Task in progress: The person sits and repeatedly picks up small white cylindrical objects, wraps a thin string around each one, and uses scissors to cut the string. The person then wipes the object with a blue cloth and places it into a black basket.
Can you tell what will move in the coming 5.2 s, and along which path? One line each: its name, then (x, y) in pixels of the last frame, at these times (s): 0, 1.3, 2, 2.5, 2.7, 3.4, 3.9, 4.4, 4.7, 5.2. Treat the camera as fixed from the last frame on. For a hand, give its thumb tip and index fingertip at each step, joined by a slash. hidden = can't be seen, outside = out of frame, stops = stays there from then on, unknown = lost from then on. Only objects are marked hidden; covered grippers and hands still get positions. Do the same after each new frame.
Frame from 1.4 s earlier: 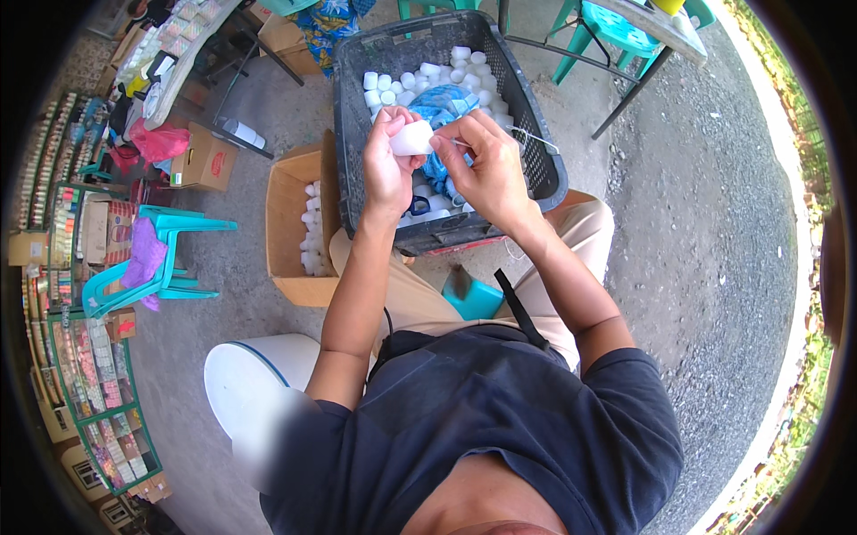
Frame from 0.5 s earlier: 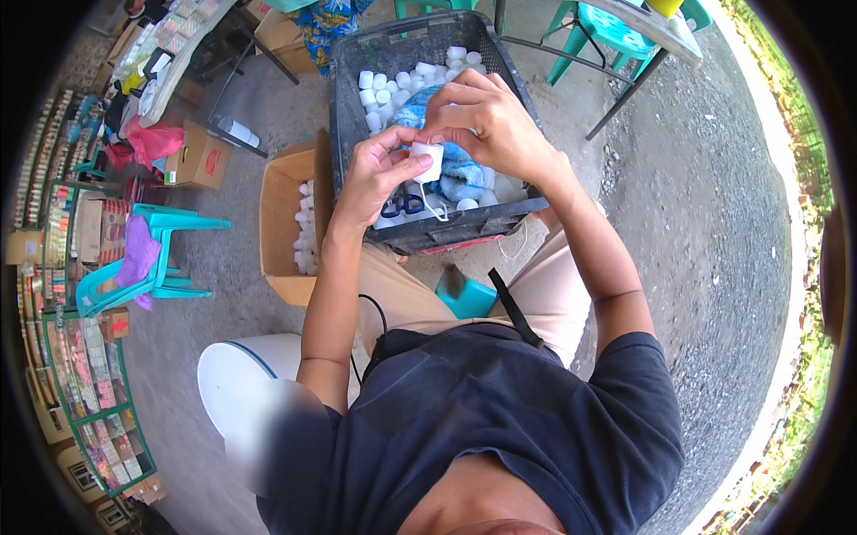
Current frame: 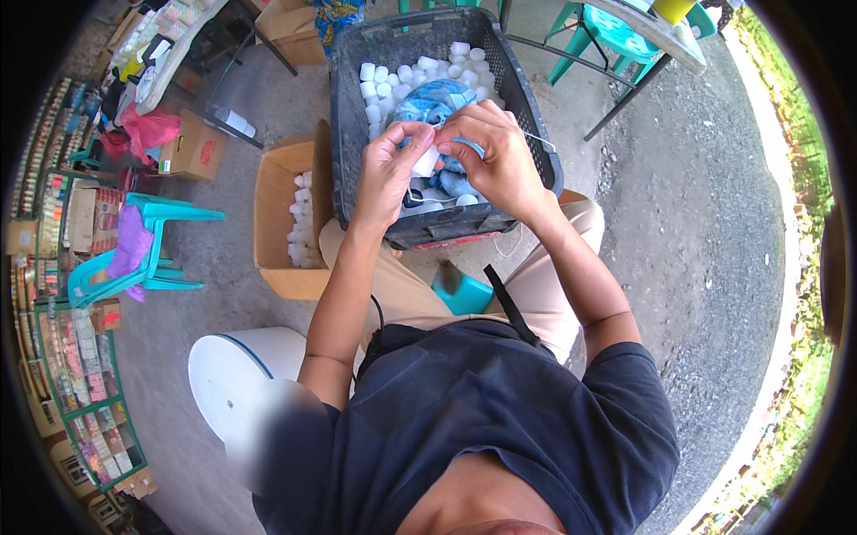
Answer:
small white cylindrical candle: (424, 160) (410, 157) (438, 162) (440, 160) (410, 124) (359, 169) (396, 163) (419, 161) (418, 151) (361, 125)
blue-handled scissors: (411, 198) hidden hidden hidden hidden hidden (420, 101) (490, 107) (524, 103) (491, 148)
thin white string: (426, 199) (444, 200) (449, 200) (454, 198) (439, 189) (488, 138) (416, 206) (432, 206) (429, 200) (411, 186)
left hand: (426, 132)/(435, 131) (441, 141)/(432, 142) (431, 137)/(435, 133) (430, 131)/(439, 131) (394, 112)/(401, 98) (363, 173)/(374, 148) (403, 168)/(403, 148) (429, 165)/(425, 143) (425, 166)/(422, 143) (360, 128)/(373, 113)
right hand: (450, 146)/(450, 144) (447, 138)/(446, 142) (449, 144)/(452, 142) (453, 142)/(454, 143) (446, 139)/(448, 134) (393, 201)/(409, 189) (438, 135)/(431, 82) (479, 136)/(494, 81) (487, 142)/(499, 76) (475, 154)/(465, 126)

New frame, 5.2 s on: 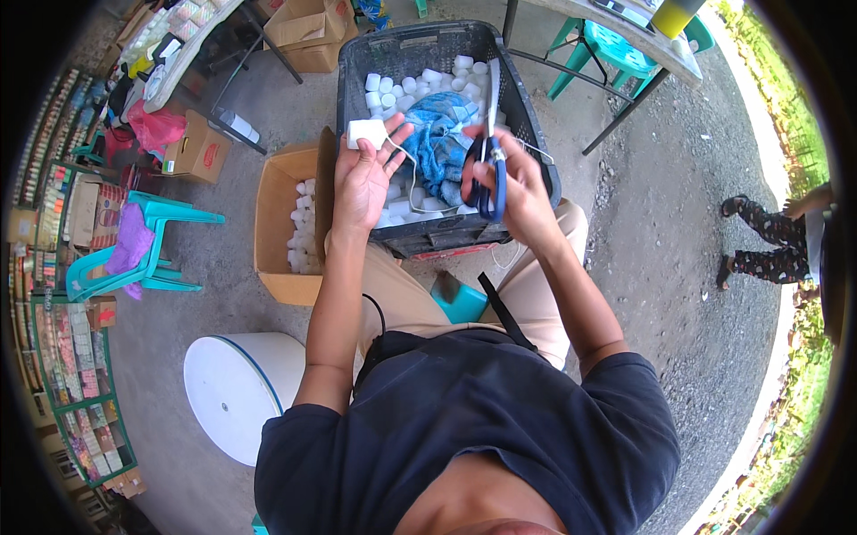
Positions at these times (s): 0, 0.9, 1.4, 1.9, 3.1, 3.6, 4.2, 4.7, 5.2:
small white cylindrical candle: (366, 134) (375, 147) (282, 186) hidden hidden hidden hidden hidden hidden
blue-handled scissors: (490, 154) (410, 194) (423, 196) (410, 185) stops
blue cloth: (439, 136) (439, 136) (439, 136) (434, 150) (436, 111) (447, 113) (450, 117) (431, 129) (434, 141)
thin white string: (412, 194) (397, 144) (365, 208) (383, 201) (528, 136) stops
left hand: (366, 137)/(377, 123) (361, 152)/(386, 142) (261, 192)/(291, 185) (337, 146)/(345, 137) (411, 92)/(420, 101) (427, 100)/(422, 81) (417, 92)/(419, 81) (405, 98)/(404, 108) (381, 216)/(400, 196)
right hand: (475, 164)/(465, 137) (420, 177)/(399, 194) (426, 207)/(433, 191) (421, 142)/(427, 119) (439, 117)/(430, 104) (447, 96)/(443, 84) (457, 96)/(450, 88) (435, 118)/(434, 111) (428, 120)/(438, 114)

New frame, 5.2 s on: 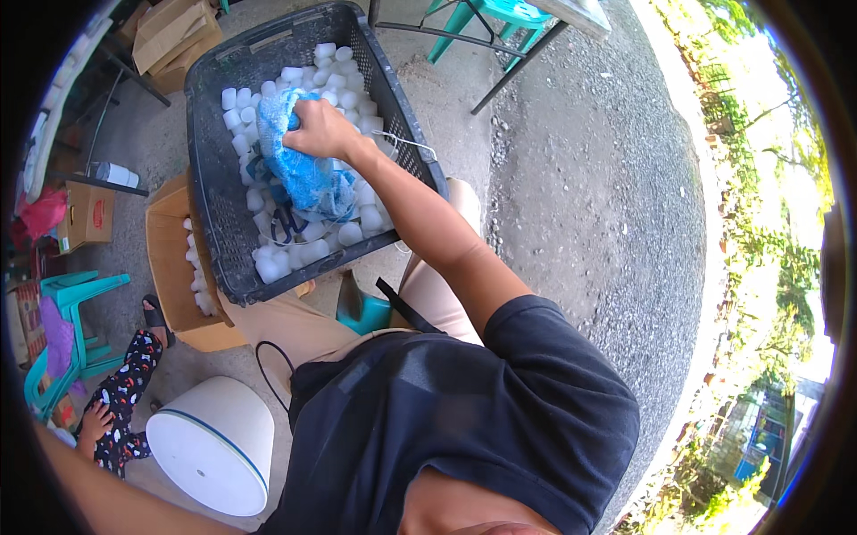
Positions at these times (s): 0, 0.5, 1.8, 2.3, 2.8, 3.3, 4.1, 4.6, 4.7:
small white cylindrical candle: hidden hidden hidden hidden (231, 136) (223, 155) (257, 197) (257, 167) (263, 163)
blue cloth: (300, 163) (307, 158) (269, 129) (265, 120) (288, 138) (254, 152) stops
thin white string: (402, 139) (402, 139) (402, 139) (402, 139) (404, 139) (406, 139) (288, 143) (273, 186) (275, 180)
left hand: (231, 458)/(236, 428) (334, 271)/(327, 261) (255, 111)/(263, 114) (260, 119)/(281, 113) (212, 126)/(239, 129) (203, 149)/(221, 138) (278, 165)/(286, 175) (239, 149)/(262, 146) (242, 148)/(262, 144)
right hand: (292, 135)/(304, 123) (292, 136)/(303, 123) (299, 123)/(286, 111) (299, 114)/(290, 113) (345, 104)/(348, 89) (267, 227)/(266, 223) (326, 142)/(319, 126) (289, 178)/(290, 175) (289, 174)/(292, 171)

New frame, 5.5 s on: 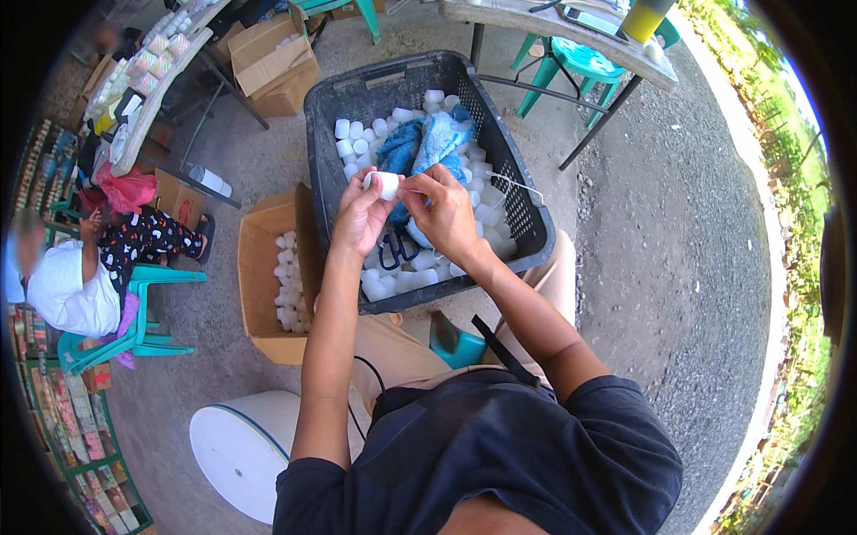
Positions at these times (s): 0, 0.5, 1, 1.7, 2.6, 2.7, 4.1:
small white cylindrical candle: (383, 185) (393, 188) (400, 208) (404, 211) (404, 202) (404, 203) hidden
thin white string: (418, 198) (404, 236) (401, 250) (417, 256) (424, 249) stops
left hand: (372, 175)/(378, 167) (397, 184)/(397, 171) (408, 183)/(409, 180) stops
right hand: (412, 194)/(413, 190) (416, 192)/(412, 175) (429, 172)/(433, 169) (422, 194)/(421, 189) (415, 183)/(413, 192) (415, 183)/(413, 192) (416, 187)/(420, 186)

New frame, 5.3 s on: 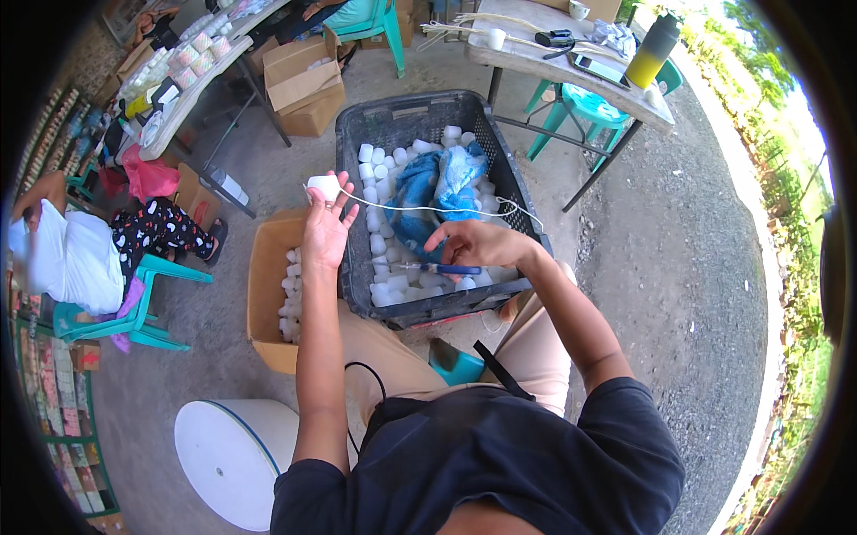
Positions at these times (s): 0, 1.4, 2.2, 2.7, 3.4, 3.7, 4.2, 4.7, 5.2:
small white cylindrical candle: (323, 189) (424, 229) (421, 230) (356, 202) (290, 289) hidden hidden hidden hidden
blue-handled scissors: (442, 269) (529, 205) (497, 215) (418, 279) (407, 278) (410, 268) stops
blue cloth: (439, 190) (439, 190) (439, 190) (439, 190) (439, 190) (434, 209) (446, 164) (476, 182) (485, 177)
thin white string: (418, 209) (427, 259) (410, 265) (434, 244) (525, 219) stops
left hand: (313, 189)/(334, 174) (434, 241)/(429, 216) (429, 244)/(420, 217) (349, 211)/(349, 182) (293, 292)/(291, 289) (289, 288)/(284, 283) (393, 216)/(388, 206) (399, 224)/(394, 212) (372, 221)/(369, 207)
right hand: (447, 274)/(426, 242) (477, 232)/(484, 190) (480, 237)/(480, 191) (428, 256)/(388, 284) (398, 256)/(406, 253) (455, 163)/(470, 175) (486, 139)/(460, 132) (481, 136)/(475, 136) (489, 131)/(481, 129)

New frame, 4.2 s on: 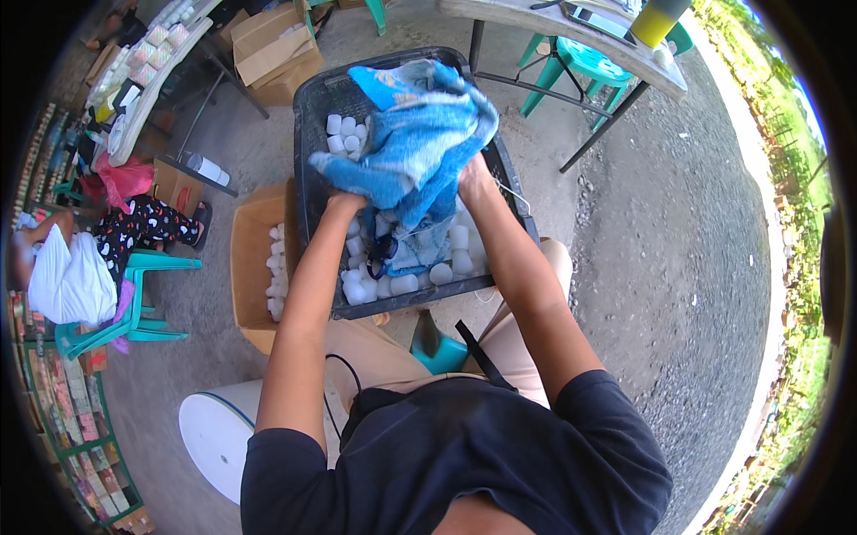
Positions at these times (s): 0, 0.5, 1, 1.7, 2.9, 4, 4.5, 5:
small white cylindrical candle: hidden hidden hidden hidden hidden (353, 156) (345, 159) (396, 221)
blue cloth: (412, 138) (463, 154) (481, 150) (459, 157) (411, 176) (404, 176) (413, 176) (413, 176)
thin white string: (509, 190) (509, 190) (509, 190) (509, 190) (509, 190) (509, 190) (476, 209) (413, 142)
left hand: (367, 191)/(362, 181) (375, 199)/(369, 185) (347, 196)/(343, 182) (431, 162)/(407, 133) (369, 153)/(373, 137) (338, 135)/(358, 143) (333, 131)/(351, 148) (391, 174)/(415, 180)
right hand: (462, 104)/(431, 98) (456, 101)/(449, 101) (465, 95)/(455, 94) (411, 137)/(414, 118) (392, 161)/(405, 139) (393, 145)/(384, 125) (421, 239)/(417, 236) (440, 219)/(441, 217)

